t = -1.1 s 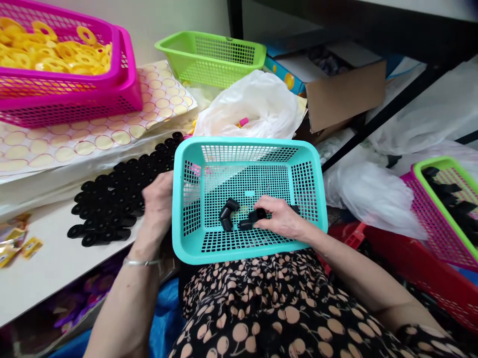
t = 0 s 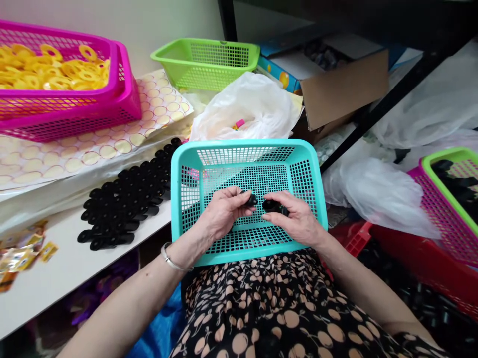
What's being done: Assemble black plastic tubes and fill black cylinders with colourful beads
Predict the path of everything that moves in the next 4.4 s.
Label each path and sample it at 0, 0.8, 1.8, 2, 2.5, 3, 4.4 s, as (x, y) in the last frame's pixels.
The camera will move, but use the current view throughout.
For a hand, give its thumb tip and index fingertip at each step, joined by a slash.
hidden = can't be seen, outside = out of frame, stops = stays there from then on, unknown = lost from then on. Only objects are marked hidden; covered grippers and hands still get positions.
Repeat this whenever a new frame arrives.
turquoise plastic basket: (249, 201) (249, 201) (318, 213) (326, 210) (325, 203) (324, 198) (349, 195)
white plastic bag: (245, 111) (245, 111) (245, 111) (245, 111) (236, 111) (239, 122) (238, 126)
black plastic cylinder: (272, 206) (269, 207) (181, 191) stops
black plastic tube: (250, 201) (258, 207) hidden hidden hidden hidden hidden
left hand: (254, 194)/(245, 199) (273, 211)/(277, 207) (181, 191)/(177, 184) (184, 196)/(172, 180) (244, 145)/(235, 135) (239, 144)/(233, 143) (308, 179)/(308, 171)
right hand: (264, 217)/(263, 199) (258, 218)/(261, 188) (363, 213)/(364, 211) (372, 220)/(376, 222) unknown

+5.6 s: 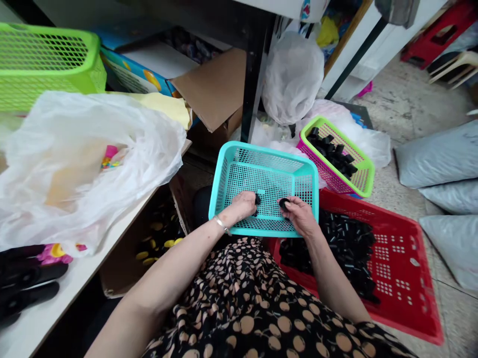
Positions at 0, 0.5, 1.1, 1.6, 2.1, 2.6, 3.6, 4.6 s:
white plastic bag: (90, 169) (90, 169) (90, 169) (90, 169) (90, 169) (90, 169) (90, 169) (96, 180)
black plastic cylinder: (285, 204) (281, 200) (274, 201) (261, 201) (234, 216) (204, 221) (159, 239) outside
black plastic tube: (257, 199) (256, 200) (258, 198) (242, 201) (218, 216) (177, 230) (114, 276) hidden
left hand: (253, 207)/(254, 205) (249, 202)/(255, 194) (261, 204)/(266, 204) (245, 208)/(249, 203) (217, 223)/(224, 219) (178, 237)/(184, 230) (129, 272)/(110, 254) (38, 270)/(49, 251)
right hand: (285, 203)/(285, 201) (277, 207)/(280, 197) (272, 207)/(272, 194) (258, 208)/(255, 194) (236, 222)/(229, 207) (208, 229)/(193, 217) (164, 252)/(153, 224) (111, 170)/(118, 162)

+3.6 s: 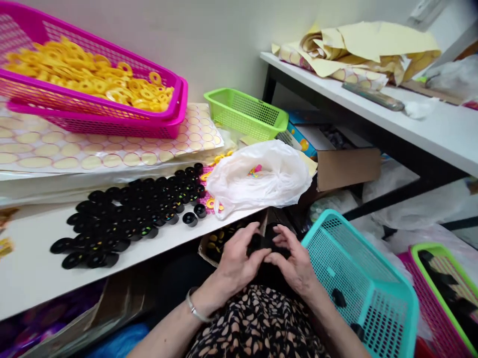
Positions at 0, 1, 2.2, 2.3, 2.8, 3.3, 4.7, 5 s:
small pink scoop: (258, 168) (258, 168) (252, 165) (251, 164) (258, 166) (257, 166) (224, 196) (201, 201)
black plastic cylinder: (272, 239) (168, 232) stops
left hand: (263, 246)/(260, 227) (228, 207)/(235, 202) (243, 175)/(238, 167) unknown
right hand: (271, 250)/(278, 226) (264, 176)/(266, 173) (249, 167)/(250, 167) (251, 166)/(250, 166) (259, 166)/(257, 168) (257, 166)/(256, 169) (221, 200)/(221, 195) (204, 208)/(203, 211)

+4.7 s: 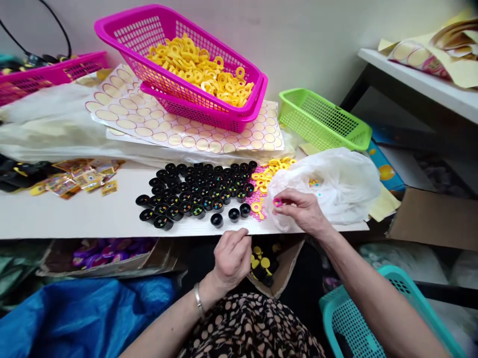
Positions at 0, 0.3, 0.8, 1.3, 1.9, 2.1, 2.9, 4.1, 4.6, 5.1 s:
white plastic bag: (325, 189) (325, 189) (325, 189) (321, 185) (325, 188) (329, 187) (330, 191) (330, 192) (347, 189) (326, 194)
small pink scoop: (278, 203) (251, 200) (251, 197) (319, 181) (320, 179) (319, 179) (324, 179) (328, 184) (331, 181) (247, 214)
left hand: (249, 244)/(256, 240) (239, 247)/(246, 244) (249, 244)/(256, 241) (306, 179)/(299, 162) (319, 164)/(314, 168) (327, 165)/(323, 168) (320, 174)/(321, 170) (314, 179)/(316, 173) (315, 196)/(317, 193) (215, 240)/(210, 232)
right hand: (275, 207)/(276, 202) (254, 207)/(251, 210) (256, 204)/(252, 206) (319, 180)/(316, 181) (322, 181)/(316, 180) (321, 182)/(317, 180) (321, 181)/(319, 182) (321, 187)/(325, 186) (322, 189)/(326, 183) (246, 217)/(244, 219)

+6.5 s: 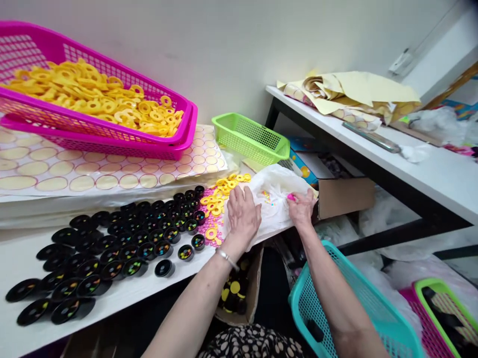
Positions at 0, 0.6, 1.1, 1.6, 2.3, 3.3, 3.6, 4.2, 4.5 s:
small pink scoop: (291, 198) (290, 188) (276, 195) (273, 197) (271, 198) (272, 196) (263, 205) (205, 241) (203, 237)
left hand: (255, 207)/(248, 192) (251, 209)/(251, 188) (264, 194)/(258, 186) (270, 190)/(271, 186) (265, 196)/(264, 193) (262, 192)/(259, 183) (252, 230)/(255, 222) (153, 296)/(151, 294) (153, 295)/(153, 291)
right hand: (289, 199)/(287, 197) (293, 191)/(287, 191) (276, 196)/(272, 197) (274, 198)/(270, 199) (270, 198)/(269, 199) (269, 200)/(270, 197) (262, 212)/(263, 204) (209, 241)/(204, 248) (214, 240)/(203, 245)

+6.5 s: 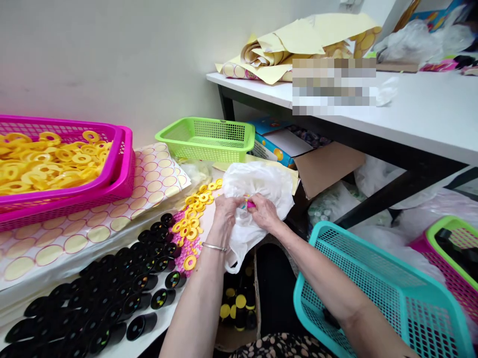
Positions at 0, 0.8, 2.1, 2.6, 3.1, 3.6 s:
small pink scoop: (250, 205) (245, 205) (246, 208) (258, 207) (255, 209) (257, 213)
left hand: (246, 197)/(242, 192) (240, 206)/(234, 199) unknown
right hand: (251, 206)/(247, 205) (243, 209)/(242, 206) (245, 211)/(245, 210) (261, 209)/(258, 213) (255, 212)/(252, 213) (257, 214)/(255, 217)

